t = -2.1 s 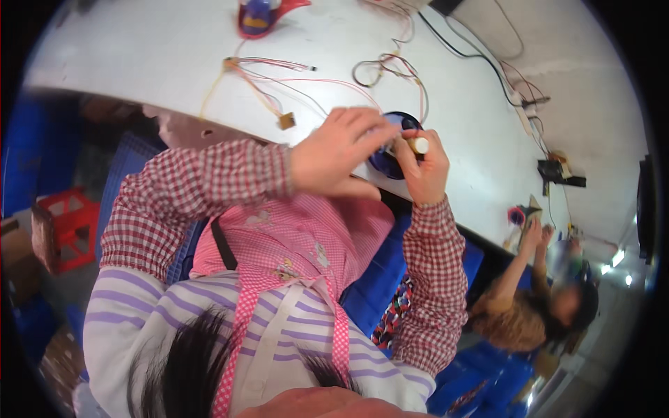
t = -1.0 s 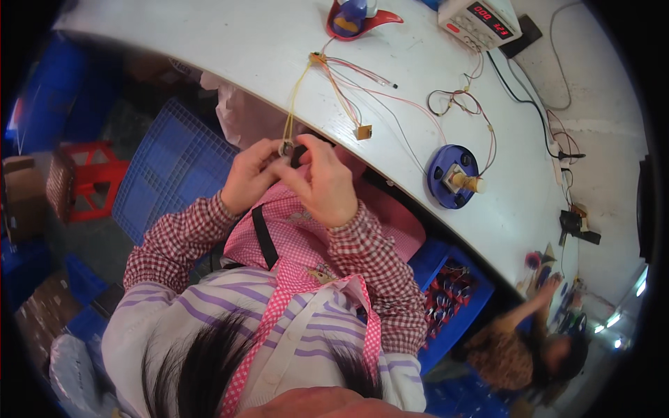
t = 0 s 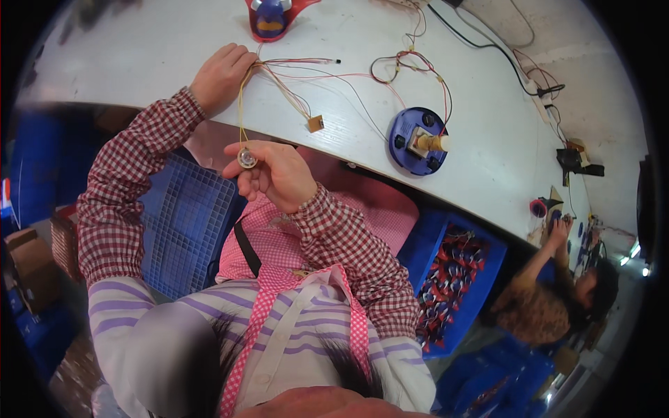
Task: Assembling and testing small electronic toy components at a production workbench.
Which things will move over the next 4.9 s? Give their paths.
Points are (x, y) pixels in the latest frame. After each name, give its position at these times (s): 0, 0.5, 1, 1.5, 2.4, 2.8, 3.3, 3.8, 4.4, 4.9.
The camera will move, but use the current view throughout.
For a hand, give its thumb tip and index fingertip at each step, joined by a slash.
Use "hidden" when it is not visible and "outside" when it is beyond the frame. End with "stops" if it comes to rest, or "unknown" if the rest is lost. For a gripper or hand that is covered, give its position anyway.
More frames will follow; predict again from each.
wire harness with circuit boards and speaker: (266, 94) (278, 94) (278, 93) (275, 91) (292, 84) (294, 84) (279, 86) (269, 87) stops
left hand: (255, 69)/(254, 61) (215, 119)/(218, 100) (257, 139)/(274, 144) (291, 121)/(294, 129) (272, 117)/(272, 130) (262, 118)/(264, 128) (264, 111)/(266, 118) (257, 108)/(260, 118) stops
right hand: (254, 144)/(230, 152) (257, 142)/(239, 145) (326, 123)/(331, 102) (309, 128)/(311, 110) (293, 134)/(297, 127) (290, 128)/(296, 121) (287, 190)/(290, 179) (328, 189)/(324, 190) stops

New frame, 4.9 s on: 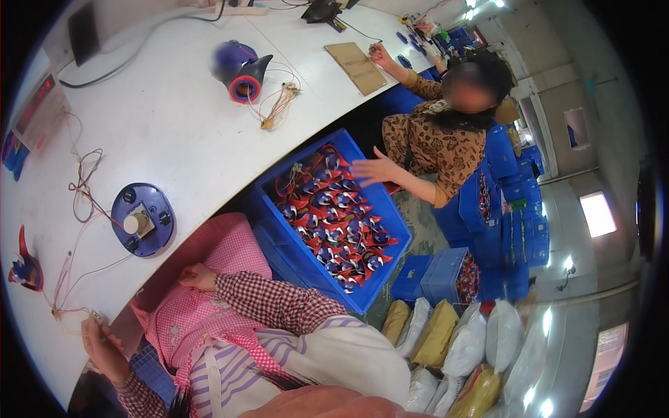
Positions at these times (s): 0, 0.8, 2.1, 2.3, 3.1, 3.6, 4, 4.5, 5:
wire harness with circuit boards and speaker: (71, 311) (71, 313) (72, 313) (73, 313) (71, 315) (72, 314) (70, 312) (71, 313) (68, 331)
left hand: (87, 319)/(95, 318) (86, 319)/(95, 320) (87, 315)/(95, 316) (88, 315)/(95, 314) (88, 319)/(95, 319) (88, 320)/(95, 318) (89, 321)/(95, 320) (90, 323)/(96, 323) (100, 321)/(108, 325)
right hand: (179, 282)/(181, 282) (179, 285)/(181, 284) (292, 237)/(311, 221) (286, 241)/(302, 224) (147, 333)/(142, 320) (152, 335)/(147, 324) (156, 332)/(154, 322) (143, 332)/(142, 322) (120, 309)/(115, 301)

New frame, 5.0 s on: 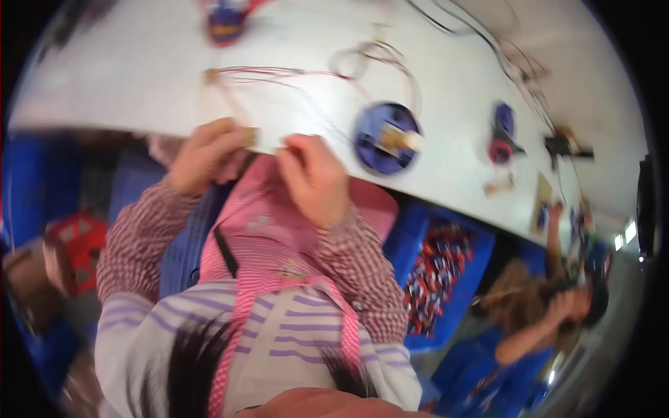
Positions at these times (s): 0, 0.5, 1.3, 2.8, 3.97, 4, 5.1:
round blue toy base: (386, 138) (386, 138) (386, 138) (389, 124) (388, 135) (390, 136) (384, 136)
wired test probe with yellow handle: (399, 139) (399, 139) (399, 139) (376, 121) (442, 109) (443, 111) (452, 133)
wire harness with circuit boards and speaker: (225, 96) (238, 97) (274, 107) (274, 107) (274, 107) (274, 107) (205, 75)
left hand: (240, 134)/(240, 145) (240, 135)/(242, 148) (182, 134)/(182, 112) (352, 152)/(377, 95) (362, 144)/(383, 91) (361, 146)/(381, 90) (241, 31)/(217, 8)
right hand: (282, 154)/(287, 144) (258, 149)/(260, 141) (328, 187)/(352, 173) (362, 125)/(378, 122) (430, 108)/(438, 111) (430, 110)/(441, 112) (207, 102)/(218, 73)

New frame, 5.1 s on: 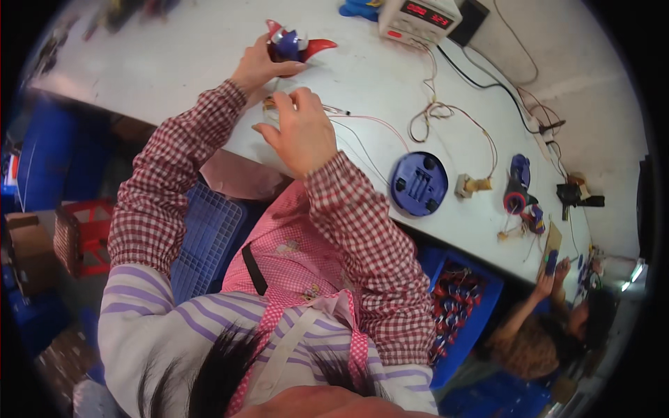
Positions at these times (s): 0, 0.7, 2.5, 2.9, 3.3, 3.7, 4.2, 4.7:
red and blue winged toy head: (290, 46) (353, 90) hidden (124, 34) stops
wire harness with circuit boards and speaker: (272, 103) (394, 136) hidden hidden hidden hidden hidden hidden
red, black and blue winged toy head: (516, 196) (516, 196) (516, 196) (516, 196) (520, 190) (494, 223) (464, 219) (457, 222)
round blue toy base: (520, 170) (520, 170) (520, 170) (520, 170) (520, 170) (526, 199) (495, 218) (470, 209)
wire harness with circuit boards and speaker: (512, 232) (512, 232) (512, 232) (515, 234) (518, 236) (521, 239) (454, 253) hidden
left hand: (300, 66)/(277, 38) (356, 98)/(360, 82) unknown
right hand: (264, 128)/(280, 103) (425, 121)/(422, 120) (361, 157)/(373, 151) (517, 206)/(540, 210) (505, 191)/(528, 187) (475, 229)/(513, 222) (472, 251)/(486, 239) (471, 211)/(496, 204)

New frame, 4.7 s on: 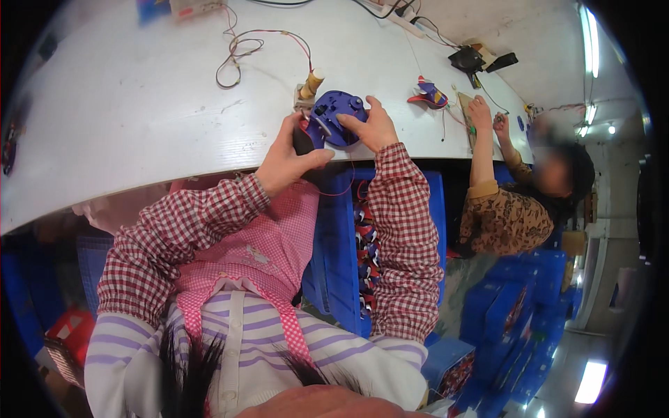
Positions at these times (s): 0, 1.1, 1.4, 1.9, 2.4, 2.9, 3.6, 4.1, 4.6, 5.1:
wired test probe with yellow handle: (308, 91) (308, 91) (308, 91) (308, 91) (308, 91) (313, 91) (241, 93) (244, 100) (229, 103) (229, 103)
red, black and blue winged toy head: (307, 136) (143, 156) (117, 132) (78, 197) (110, 66) (102, 83) stops
round blue toy base: (340, 118) (284, 126) (301, 136) (247, 109) (245, 106) (245, 106) (241, 110) (235, 113) stops
wire harness with circuit boards and speaker: hidden (149, 216) (154, 194) (142, 166) (134, 143) (124, 119) (124, 119) (124, 119) (131, 123) (137, 124)
left hand: (329, 151)/(308, 115) (157, 178)/(151, 133) (136, 143)/(113, 109) (114, 210)/(58, 159) (121, 69)/(99, 56) (141, 102)/(135, 89) (216, 99)/(216, 87) (215, 98)/(212, 85) (115, 163)/(113, 155) (122, 153)/(125, 158)
right hand: (338, 119)/(370, 100) (264, 96)/(270, 92) (262, 107)/(275, 106) (222, 89)/(234, 81) (305, 89)/(338, 67) (305, 81)/(315, 77) (232, 96)/(242, 84) (231, 101)/(242, 92) (177, 172)/(175, 158) (138, 152)/(135, 138)

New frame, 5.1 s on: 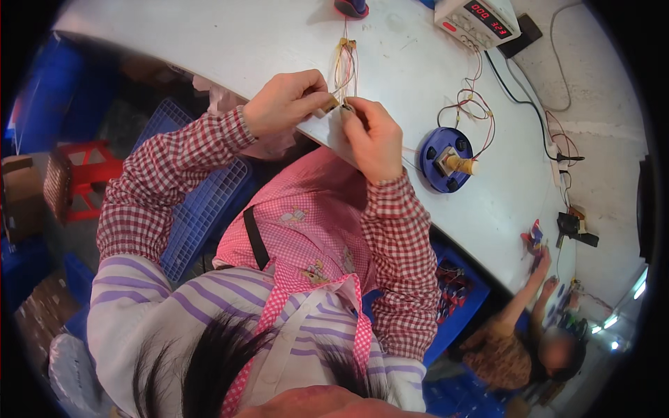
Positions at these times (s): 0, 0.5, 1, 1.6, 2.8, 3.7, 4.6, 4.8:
wire harness with circuit boards and speaker: (344, 75) (349, 87) (346, 85) (325, 75) (329, 64) (327, 84) (348, 94) (349, 94)
left hand: (329, 97)/(322, 101) (339, 108)/(337, 118) (345, 115)/(343, 123) (317, 41)/(327, 37) (327, 98)/(334, 101) (319, 114)/(317, 121) (331, 126)/(326, 105) (330, 127)/(326, 113)
right hand: (345, 113)/(349, 96) (367, 126)/(368, 111) (355, 125)/(356, 121) (352, 114)/(340, 114) (336, 96)/(333, 91) (357, 139)/(362, 127) (387, 124)/(385, 117) (383, 128)/(374, 120)

